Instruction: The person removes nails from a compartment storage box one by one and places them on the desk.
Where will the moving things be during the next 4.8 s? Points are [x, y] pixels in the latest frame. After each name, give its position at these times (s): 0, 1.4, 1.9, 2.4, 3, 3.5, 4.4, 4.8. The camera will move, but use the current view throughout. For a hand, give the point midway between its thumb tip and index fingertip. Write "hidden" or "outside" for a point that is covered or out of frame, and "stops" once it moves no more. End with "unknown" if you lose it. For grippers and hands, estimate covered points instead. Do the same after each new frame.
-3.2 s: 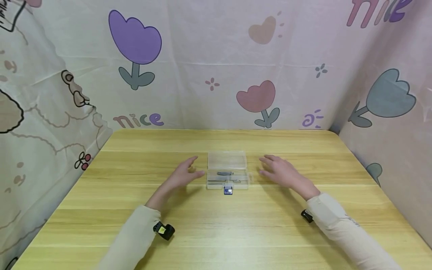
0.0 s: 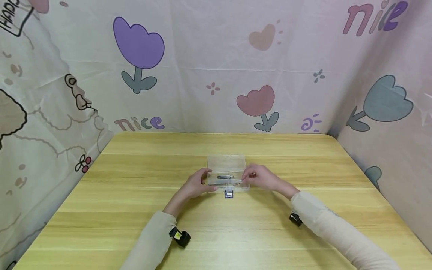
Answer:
small silver nail: [242, 180] [259, 164] [257, 166] stops
right hand: [239, 183] [257, 165] [255, 167] [255, 167] [255, 167] [255, 164] [238, 186] [236, 187]

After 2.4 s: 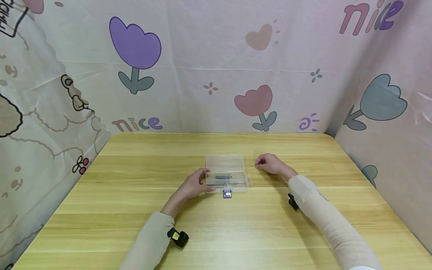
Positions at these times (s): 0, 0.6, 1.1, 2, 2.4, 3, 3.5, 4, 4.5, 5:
small silver nail: hidden hidden hidden hidden hidden hidden hidden hidden [238, 183] [242, 175]
right hand: [253, 167] [253, 167] [253, 164] [236, 186] [235, 187] [234, 189] [233, 189] [233, 189] [234, 188] [239, 177]

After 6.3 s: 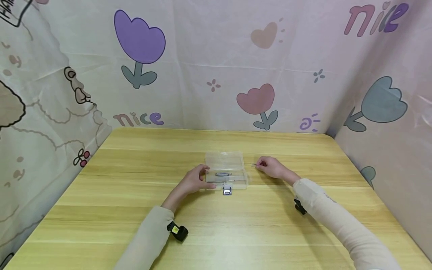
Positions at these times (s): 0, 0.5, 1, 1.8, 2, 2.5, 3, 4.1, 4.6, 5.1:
right hand: [254, 168] [253, 168] [253, 168] [254, 169] [254, 169] [255, 168] [251, 167] [232, 184] stops

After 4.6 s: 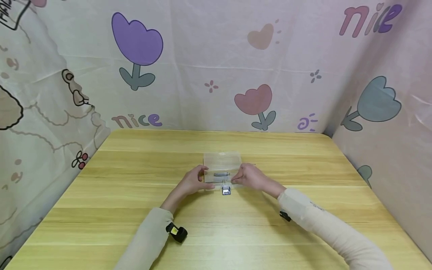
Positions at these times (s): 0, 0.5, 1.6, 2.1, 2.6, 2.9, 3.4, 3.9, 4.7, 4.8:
small silver nail: hidden hidden hidden hidden [233, 181] [237, 171] [249, 159] [254, 168] stops
right hand: [228, 184] [229, 185] [229, 185] [228, 185] [229, 186] [233, 173] [246, 160] [251, 169] stops

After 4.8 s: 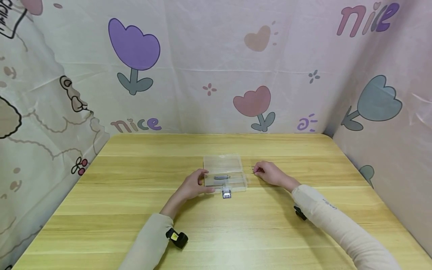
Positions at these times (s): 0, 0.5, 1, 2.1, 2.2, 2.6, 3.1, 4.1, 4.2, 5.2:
right hand: [251, 174] [252, 174] [251, 175] [231, 174] [228, 175] [223, 179] stops

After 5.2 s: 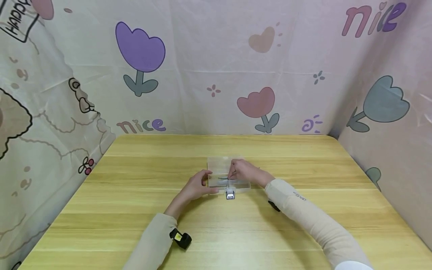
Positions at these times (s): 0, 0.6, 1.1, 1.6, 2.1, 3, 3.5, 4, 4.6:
long silver nail: [225, 178] [225, 179] [228, 167] [238, 160] [255, 158] [269, 167] stops
right hand: [225, 181] [225, 180] [227, 170] [238, 162] [255, 160] [270, 167] stops

